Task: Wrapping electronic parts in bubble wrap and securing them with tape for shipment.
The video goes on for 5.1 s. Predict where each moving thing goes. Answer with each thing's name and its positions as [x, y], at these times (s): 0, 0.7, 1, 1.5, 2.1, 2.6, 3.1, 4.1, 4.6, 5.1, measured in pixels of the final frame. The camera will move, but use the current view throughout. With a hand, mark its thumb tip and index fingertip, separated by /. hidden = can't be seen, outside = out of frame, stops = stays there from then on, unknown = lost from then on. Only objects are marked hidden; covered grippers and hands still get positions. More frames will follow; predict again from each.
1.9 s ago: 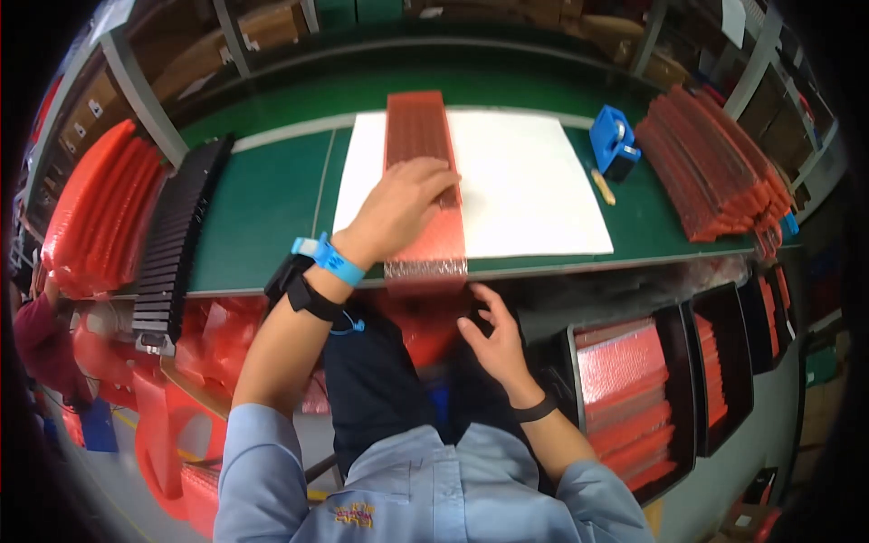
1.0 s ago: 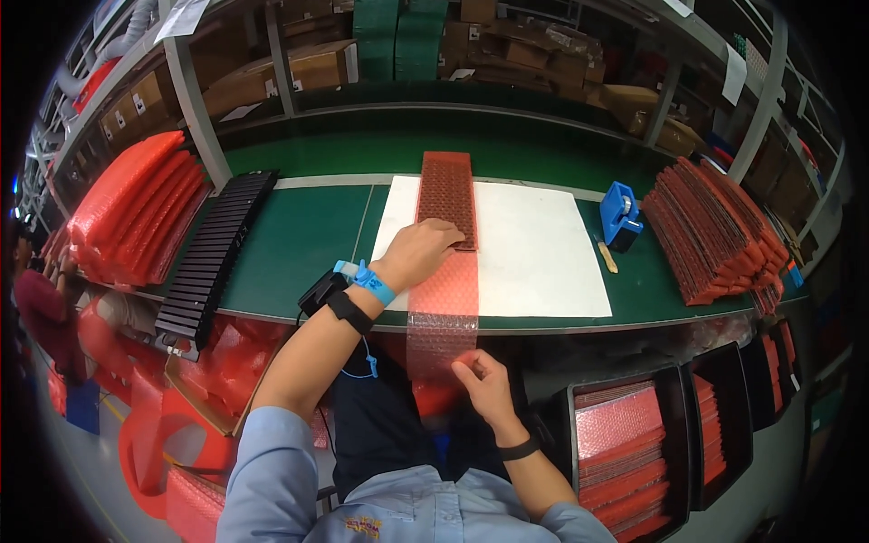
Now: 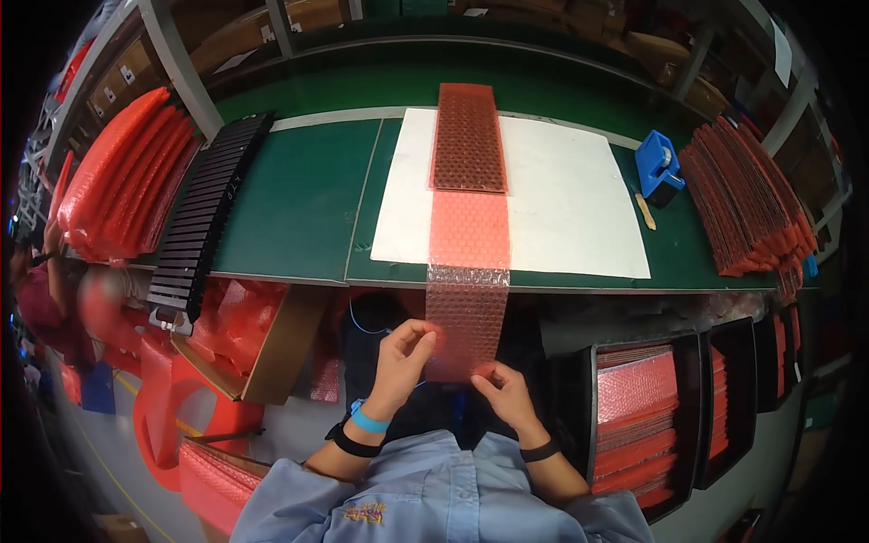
left hand: [433, 334]/[438, 330] [450, 345]/[451, 345] [447, 346]/[448, 345] [445, 345]/[447, 345] [445, 342]/[442, 343] [451, 336]/[448, 334] [452, 334]/[449, 333] [454, 327]/[452, 328] stops

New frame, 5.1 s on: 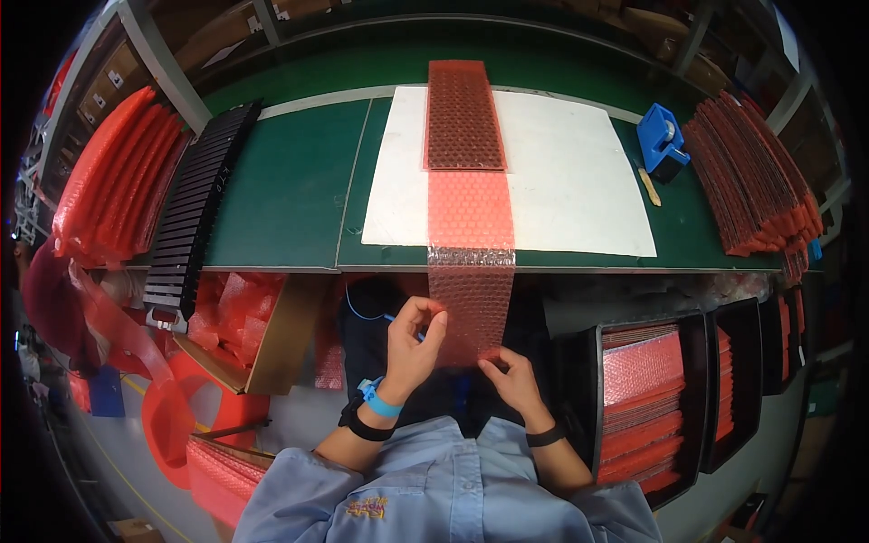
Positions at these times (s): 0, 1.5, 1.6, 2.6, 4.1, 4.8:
left hand: [443, 311]/[442, 312] [452, 340]/[455, 333] [452, 342]/[456, 336] [457, 355]/[455, 355] stops

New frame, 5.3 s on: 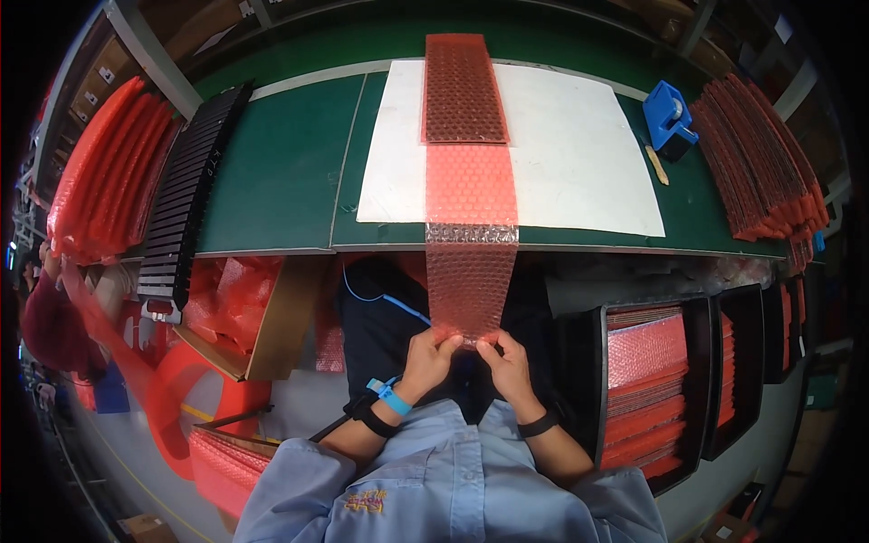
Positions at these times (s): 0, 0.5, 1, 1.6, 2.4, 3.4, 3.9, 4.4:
left hand: [460, 337]/[460, 336] [463, 335]/[462, 333] [461, 336]/[462, 333] [461, 336]/[462, 332] [455, 335]/[455, 326] [451, 333]/[452, 327] [450, 332]/[452, 326] [443, 343]/[445, 339]
right hand: [478, 344]/[480, 339] [477, 338]/[480, 334] [471, 341]/[474, 333] [471, 341]/[474, 333] [473, 339]/[477, 326] [474, 339]/[476, 329] [472, 338]/[475, 329] [539, 290]/[539, 277]

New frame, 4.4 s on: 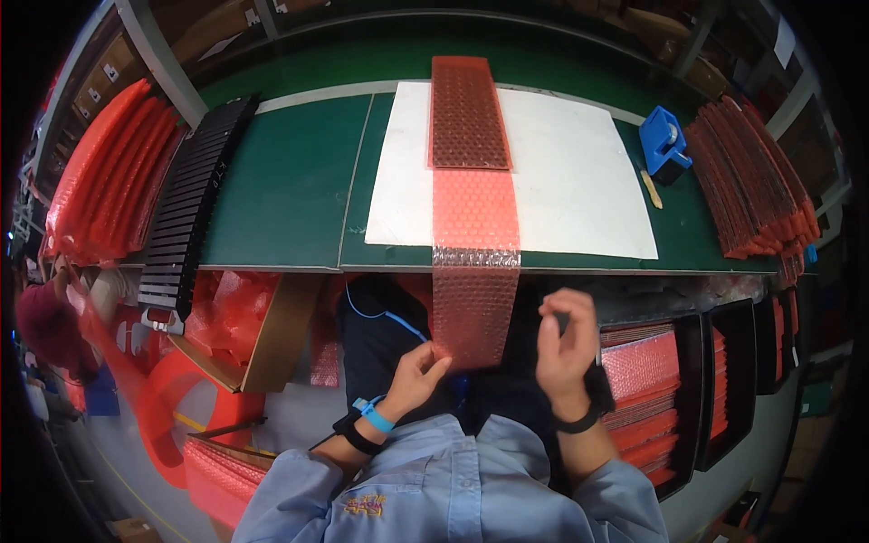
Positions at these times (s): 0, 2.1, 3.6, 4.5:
long red bubble wrap sleeve with a dark panel inside: [475, 208] [523, 223] stops
left hand: [448, 360]/[451, 357] [305, 491]/[290, 479] [346, 496]/[346, 493] [359, 490]/[356, 487]

